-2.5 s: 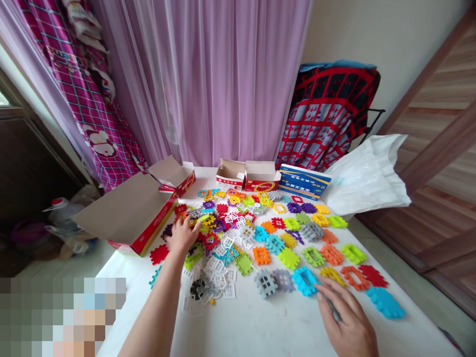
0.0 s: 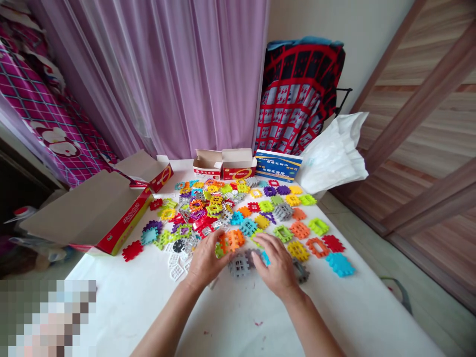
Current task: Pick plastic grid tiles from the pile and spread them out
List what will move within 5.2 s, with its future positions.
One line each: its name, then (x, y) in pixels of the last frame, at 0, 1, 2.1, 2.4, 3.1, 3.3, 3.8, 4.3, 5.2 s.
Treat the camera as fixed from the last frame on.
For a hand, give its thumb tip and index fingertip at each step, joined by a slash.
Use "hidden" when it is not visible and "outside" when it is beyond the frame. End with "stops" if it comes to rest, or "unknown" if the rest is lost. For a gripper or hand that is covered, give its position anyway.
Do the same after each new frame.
left hand: (229, 252)/(224, 233) (228, 241)/(242, 239) (198, 252)/(204, 242) (191, 255)/(195, 243) (184, 251)/(188, 241) (183, 252)/(186, 243) stops
right hand: (257, 251)/(252, 239) (273, 241)/(272, 230) (312, 233)/(303, 221) (312, 230)/(303, 218) (282, 241)/(280, 229) (249, 244)/(242, 232) (245, 243)/(234, 231) (239, 246)/(230, 233) (239, 247)/(230, 234)

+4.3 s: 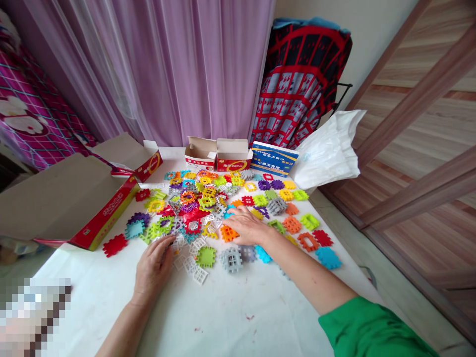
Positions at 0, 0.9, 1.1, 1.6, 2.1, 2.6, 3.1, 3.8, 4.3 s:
left hand: (171, 248)/(176, 239) (169, 248)/(176, 239) (169, 241)/(176, 232) (168, 223)/(171, 216) stops
right hand: (232, 240)/(223, 228) (231, 242)/(223, 228) (229, 236)/(222, 222) (213, 196)/(211, 189) (218, 191)/(218, 184) (246, 194)/(243, 190) (238, 194)/(241, 192) (249, 189)/(247, 194) (242, 209)/(233, 203)

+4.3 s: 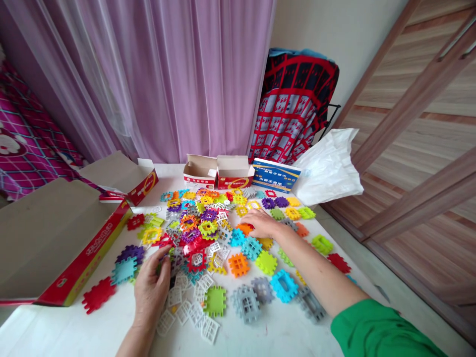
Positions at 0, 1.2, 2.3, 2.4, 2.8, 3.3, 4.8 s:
right hand: (249, 234)/(239, 227) (221, 245)/(222, 231) (226, 239)/(232, 230) (225, 239)/(231, 230) (239, 237)/(237, 228) (240, 244)/(232, 235) (210, 221)/(203, 217)

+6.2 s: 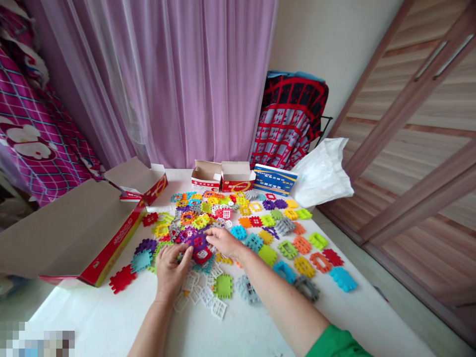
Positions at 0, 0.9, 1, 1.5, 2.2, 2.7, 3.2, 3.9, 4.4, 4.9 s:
purple grid tile: (198, 241) (201, 237) (205, 234) (235, 231) (318, 220) (309, 222) stops
purple grid tile: hidden hidden hidden hidden hidden hidden hidden hidden (205, 227) (198, 245)
left hand: (191, 248)/(190, 250) (185, 246)/(188, 250) (183, 246)/(187, 250) (183, 251)/(187, 252) (181, 254)/(183, 254) (182, 253)/(183, 254) (177, 251)/(182, 254) (168, 248)/(175, 251) (182, 250)/(184, 247) (191, 249)/(191, 254)
right hand: (205, 239)/(201, 238) (199, 247)/(202, 229) (204, 244)/(208, 227) (232, 242)/(236, 228) (314, 224)/(317, 227) (305, 226)/(309, 228) (297, 211)/(294, 208) (207, 233)/(202, 231) (211, 223)/(210, 225) (203, 244)/(202, 241)

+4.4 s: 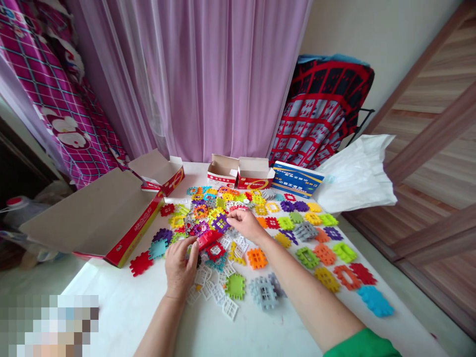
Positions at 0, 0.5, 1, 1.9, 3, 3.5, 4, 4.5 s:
purple grid tile: (221, 224) (212, 241) (217, 246) (335, 229) hidden (335, 232) stops
gray grid tile: hidden hidden (232, 228) (232, 228) (232, 228) (232, 228) (230, 229) (294, 220)
left hand: (197, 243)/(198, 240) (205, 244)/(204, 249) (210, 243)/(206, 255) (202, 244)/(202, 249) (195, 241)/(202, 246) stops
right hand: (226, 220)/(225, 221) (217, 241)/(216, 237) (214, 257)/(221, 241) (337, 233)/(344, 234) (299, 216)/(296, 216) (234, 236)/(234, 226) (230, 237)/(234, 228) (290, 223)/(292, 217)

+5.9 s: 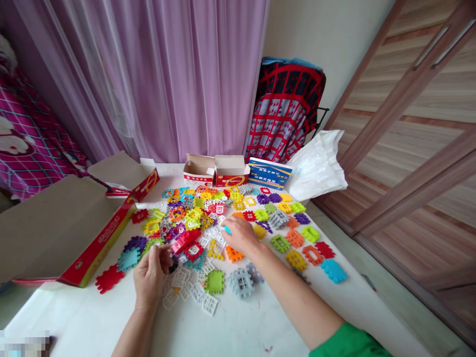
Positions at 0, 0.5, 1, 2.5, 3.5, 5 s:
gray grid tile: (225, 224) (245, 228) (284, 219) (258, 300) hidden hidden
right hand: (224, 229)/(221, 227) (245, 226)/(242, 224) (283, 222)/(287, 216) (253, 299)/(259, 295) (254, 297)/(248, 302) (191, 199)/(190, 202)

